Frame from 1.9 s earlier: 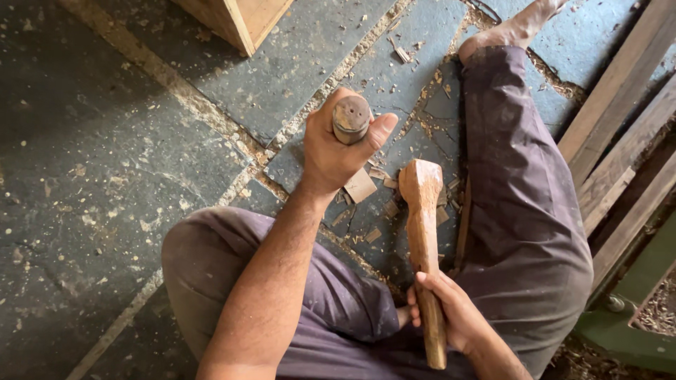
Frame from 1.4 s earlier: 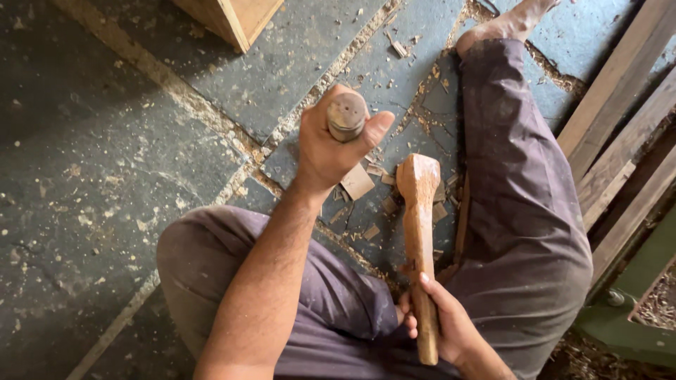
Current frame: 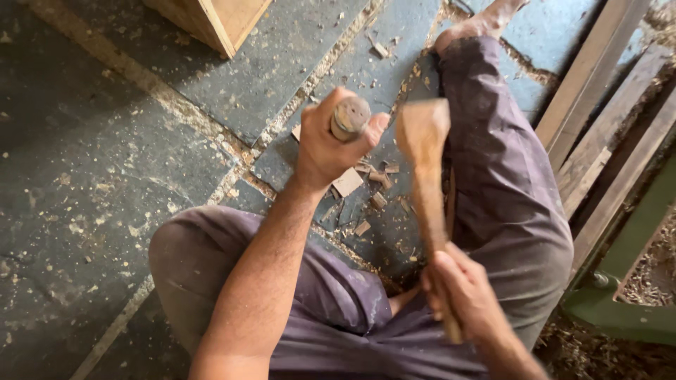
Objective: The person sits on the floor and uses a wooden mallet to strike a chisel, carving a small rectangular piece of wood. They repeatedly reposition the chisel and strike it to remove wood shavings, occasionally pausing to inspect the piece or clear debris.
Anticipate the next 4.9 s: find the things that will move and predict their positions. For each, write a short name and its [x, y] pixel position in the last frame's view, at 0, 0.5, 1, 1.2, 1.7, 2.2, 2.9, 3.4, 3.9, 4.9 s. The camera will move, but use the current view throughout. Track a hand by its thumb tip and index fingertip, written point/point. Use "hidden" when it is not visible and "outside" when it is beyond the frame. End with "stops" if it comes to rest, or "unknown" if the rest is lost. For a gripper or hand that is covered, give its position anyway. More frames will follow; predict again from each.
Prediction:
wooden mallet: [431, 206] [439, 154] [419, 162] [422, 159] [446, 190] [455, 200] [455, 200] [455, 200] [455, 200] [480, 124]
wooden-handled chisel: [346, 125] [354, 139] [343, 153] [342, 147] [366, 126] [387, 182] [410, 203] [409, 206] [410, 204] [346, 137]
left hand: [384, 116]/[363, 117] [386, 136]/[380, 121] [376, 153]/[371, 131] [367, 147]/[356, 151] [397, 127]/[380, 116] [388, 156]/[399, 132] [314, 186]/[299, 181] [308, 189]/[286, 158] [330, 180]/[296, 147] [384, 132]/[362, 131]
right hand: [439, 256]/[430, 264] [476, 252]/[495, 197] [457, 268]/[499, 192] [447, 261]/[489, 195] [450, 233]/[468, 212] [381, 225]/[389, 196] [399, 229]/[398, 227] [397, 231]/[396, 230] [405, 223]/[393, 224] [489, 224]/[521, 154]

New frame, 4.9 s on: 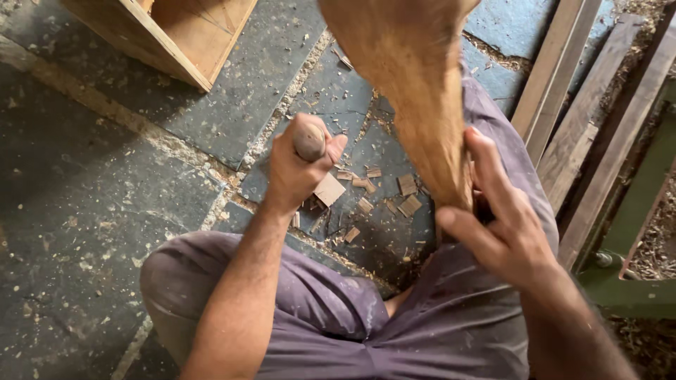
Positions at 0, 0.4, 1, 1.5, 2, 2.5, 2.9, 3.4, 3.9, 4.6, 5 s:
wooden mallet: [431, 116] [358, 141] [359, 171] [368, 174] [361, 180] [442, 189] [451, 196] stops
wooden-handled chisel: [309, 148] [305, 153] [309, 164] [311, 163] [305, 155] [295, 143] [371, 204] [379, 198] [384, 198] [377, 196] [373, 194]
narrow wood strip: hidden hidden hidden hidden hidden [302, 196] [286, 213] [281, 194] [287, 188] [297, 191] [303, 193]
left hand: [344, 138]/[323, 141] [327, 155]/[323, 136] [334, 161]/[333, 134] [333, 164]/[328, 134] [332, 163]/[325, 135] [319, 124]/[302, 122] [329, 190]/[298, 154] [303, 213]/[270, 186] [289, 206]/[278, 187] [296, 201]/[284, 187] [304, 204]/[291, 189]
right hand: [442, 211]/[466, 138] [393, 232]/[410, 156] [388, 236]/[401, 172] [396, 247]/[414, 185] [388, 245]/[399, 190] [431, 218]/[441, 171] [371, 228]/[370, 222] [380, 220]/[376, 219] [386, 220]/[381, 220] [377, 211]/[373, 226] [373, 208]/[367, 220]

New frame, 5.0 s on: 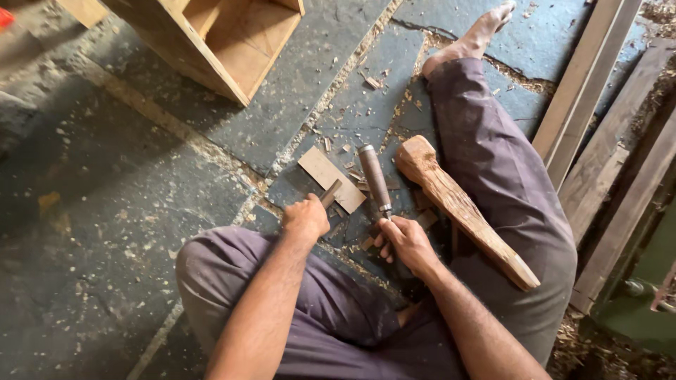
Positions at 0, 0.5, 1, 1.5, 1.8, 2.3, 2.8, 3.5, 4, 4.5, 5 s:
wooden mallet: [463, 211] [463, 211] [456, 200] [453, 200] [457, 135] [392, 147] [380, 155] [365, 162] [381, 158] [453, 205] [462, 214]
wooden-handled chisel: [384, 208] [315, 144] [279, 134] [303, 133] [320, 150] [328, 156] [326, 168] [319, 172] [323, 160] [373, 132] [401, 197]
narrow wood strip: [320, 205] [310, 199] [293, 189] hidden hidden hidden hidden hidden hidden hidden [304, 217]
left hand: [319, 215]/[308, 200] [346, 141]/[341, 123] [304, 115]/[298, 125] [332, 123]/[318, 121] [352, 143]/[332, 133] [356, 154]/[340, 141] [359, 166]/[350, 152] [348, 163]/[341, 153] [347, 159]/[334, 144] [400, 129]/[388, 120] [330, 175]/[324, 175]
right hand: [383, 221]/[377, 233] [380, 209]/[387, 176] [448, 224]/[461, 178] [444, 224]/[456, 177] [424, 212]/[459, 137] [409, 204]/[406, 133] [417, 212]/[411, 145] [398, 209]/[383, 149] [409, 223]/[408, 153] [421, 225]/[438, 168] [384, 224]/[389, 217]

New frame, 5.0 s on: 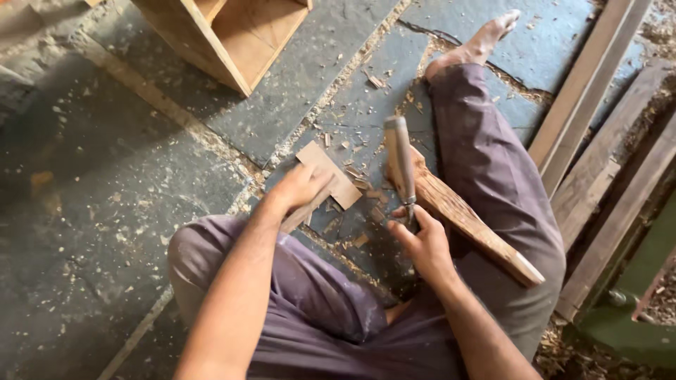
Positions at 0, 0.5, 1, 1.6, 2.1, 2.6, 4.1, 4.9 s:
wooden mallet: [463, 217] [463, 217] [463, 217] [468, 204] [465, 204] [467, 205] [422, 137] [478, 155]
wooden-handled chisel: [407, 195] [402, 200] [348, 164] [334, 145] [335, 140] [327, 128] [337, 144] [316, 128]
narrow wood strip: [305, 210] [308, 194] hidden hidden hidden [318, 191] stops
left hand: [336, 169]/[328, 169] [323, 207]/[303, 181] [354, 138]/[352, 144] [363, 136]/[348, 134] [363, 136]/[352, 139] [355, 125]/[345, 126] [362, 138]/[353, 139] [339, 120]/[331, 125]
right hand: [388, 221]/[393, 214] [395, 222]/[397, 226] [383, 211]/[400, 177] [453, 222]/[465, 177] [454, 222]/[464, 179] [455, 222]/[466, 180] [415, 189]/[442, 131] [449, 220]/[467, 203]

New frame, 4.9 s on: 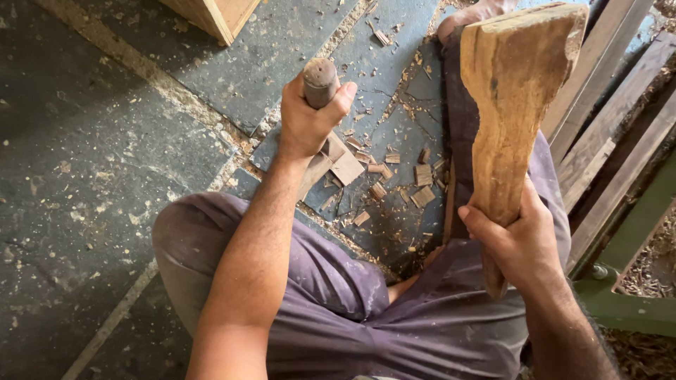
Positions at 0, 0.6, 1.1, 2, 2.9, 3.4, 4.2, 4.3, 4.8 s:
wooden mallet: [507, 142] [514, 135] [510, 136] [437, 126] [484, 154] [505, 139] [637, 231] [635, 223] [479, 151]
wooden-handled chisel: [321, 97] [339, 108] [352, 121] [343, 114] [340, 109] [337, 102] [354, 119] [354, 121] [295, 104]
left hand: [350, 89]/[339, 94] [371, 104]/[355, 109] [383, 119]/[367, 119] [368, 113]/[358, 114] [371, 107]/[361, 109] [368, 98]/[354, 101] [385, 118]/[374, 114] [383, 119]/[368, 117] [316, 86]/[313, 90]
right hand: [466, 211]/[485, 192] [470, 207]/[491, 190] [467, 208]/[492, 182] [439, 181]/[462, 107] [457, 216]/[488, 162] [464, 214]/[489, 189] [465, 185]/[497, 136] [450, 181]/[474, 127] [453, 218]/[493, 160]

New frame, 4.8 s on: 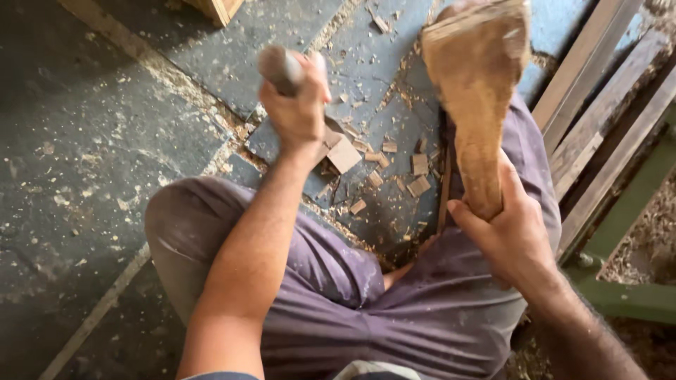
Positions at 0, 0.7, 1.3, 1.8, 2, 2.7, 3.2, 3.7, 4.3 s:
wooden mallet: [478, 137] [625, 240] [443, 142] [460, 181] stops
wooden-handled chisel: [292, 84] [341, 105] [336, 102] [376, 152] [387, 163] [396, 160] [396, 161] [393, 161] [390, 166]
narrow wood strip: [320, 154] [320, 154] [320, 154] [320, 154] [307, 148] [282, 137] [281, 136] [294, 148] [304, 153]
left hand: [315, 66]/[311, 70] [375, 103]/[366, 99] [370, 103]/[361, 97] [371, 96]/[378, 112] [341, 143]/[299, 99] [296, 143]/[282, 126] [293, 140]/[278, 125] [305, 163]/[280, 133] [306, 166]/[289, 137]
right hand: [453, 205]/[494, 146] [501, 188]/[544, 146] [441, 186]/[465, 139] [367, 193]/[368, 186] [378, 186]/[376, 188] [386, 180]/[386, 187] [386, 181]/[387, 189] [384, 183]/[383, 191] [387, 179]/[381, 191]

